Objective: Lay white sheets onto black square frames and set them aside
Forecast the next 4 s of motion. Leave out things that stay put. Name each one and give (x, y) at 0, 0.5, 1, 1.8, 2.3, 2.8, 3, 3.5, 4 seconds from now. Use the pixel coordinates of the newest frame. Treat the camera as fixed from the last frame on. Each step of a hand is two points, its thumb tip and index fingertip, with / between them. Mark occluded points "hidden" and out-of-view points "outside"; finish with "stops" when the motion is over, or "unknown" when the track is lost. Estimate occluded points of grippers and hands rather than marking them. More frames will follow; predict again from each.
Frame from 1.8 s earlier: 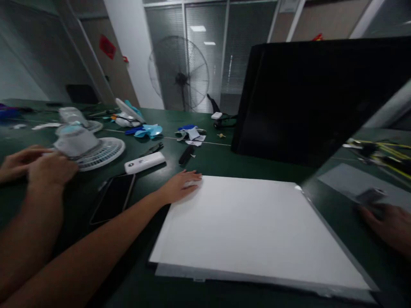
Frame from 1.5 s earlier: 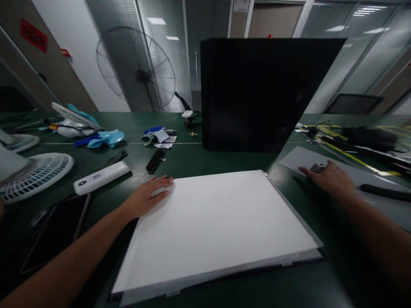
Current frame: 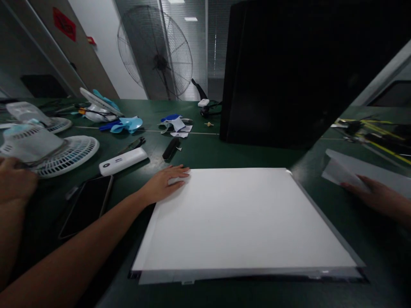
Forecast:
glossy translucent film sheet: hidden (371, 282) (242, 255) (239, 220) (237, 214) (235, 215) (235, 215) (240, 214) (239, 215)

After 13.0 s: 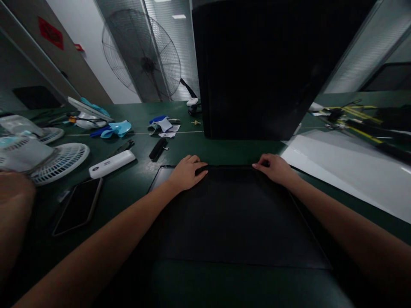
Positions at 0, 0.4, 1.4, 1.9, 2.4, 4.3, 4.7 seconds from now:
black rectangular frame panel: (226, 208) (220, 210) (224, 199) (211, 198) stops
left hand: (207, 171)/(209, 165) (226, 180)/(223, 166) (199, 178)/(202, 167) (175, 176)/(179, 169) (168, 173)/(173, 169) (171, 178)/(174, 171) (171, 178)/(174, 171)
right hand: (254, 165)/(260, 167) (247, 174)/(247, 166) (215, 252)/(202, 222) (298, 156)/(315, 147) (291, 163)/(308, 164) (290, 164)/(301, 159) (300, 164)/(321, 162)

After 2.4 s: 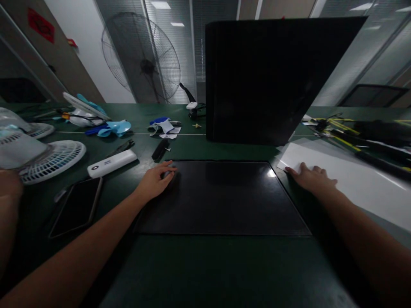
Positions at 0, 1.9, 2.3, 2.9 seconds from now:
translucent film sheet: hidden (363, 190) (363, 190) (354, 200)
right hand: (288, 166)/(302, 167) (286, 167)/(295, 163) (295, 167)/(312, 166) (292, 175)/(298, 175)

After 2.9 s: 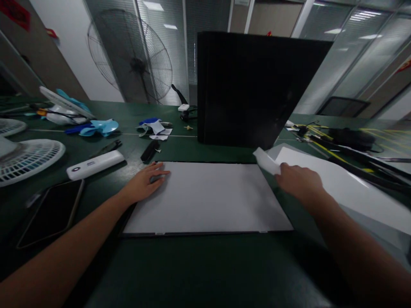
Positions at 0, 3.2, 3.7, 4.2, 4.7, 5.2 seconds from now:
glossy translucent film sheet: (340, 195) (340, 195) (340, 195) (340, 195) (340, 195) (347, 207)
translucent film sheet: (328, 197) (208, 196) stops

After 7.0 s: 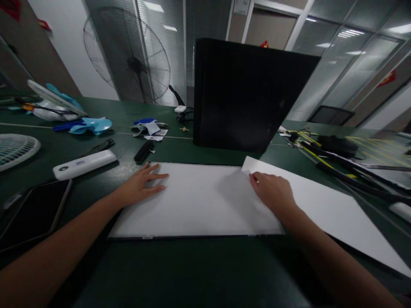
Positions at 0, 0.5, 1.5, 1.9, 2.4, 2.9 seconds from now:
opaque white sheet: (318, 205) (229, 209) (201, 198) (200, 197) (199, 198) (205, 195)
left hand: (164, 188)/(166, 176) (164, 187)/(167, 176) (161, 180)/(158, 173) (161, 180)/(158, 175) (162, 180)/(160, 167) (162, 182)/(161, 169)
right hand: (252, 177)/(255, 183) (239, 195)/(243, 195) (251, 180)/(257, 176) (248, 179)/(252, 172) (250, 175)/(253, 175) (257, 164)/(253, 169)

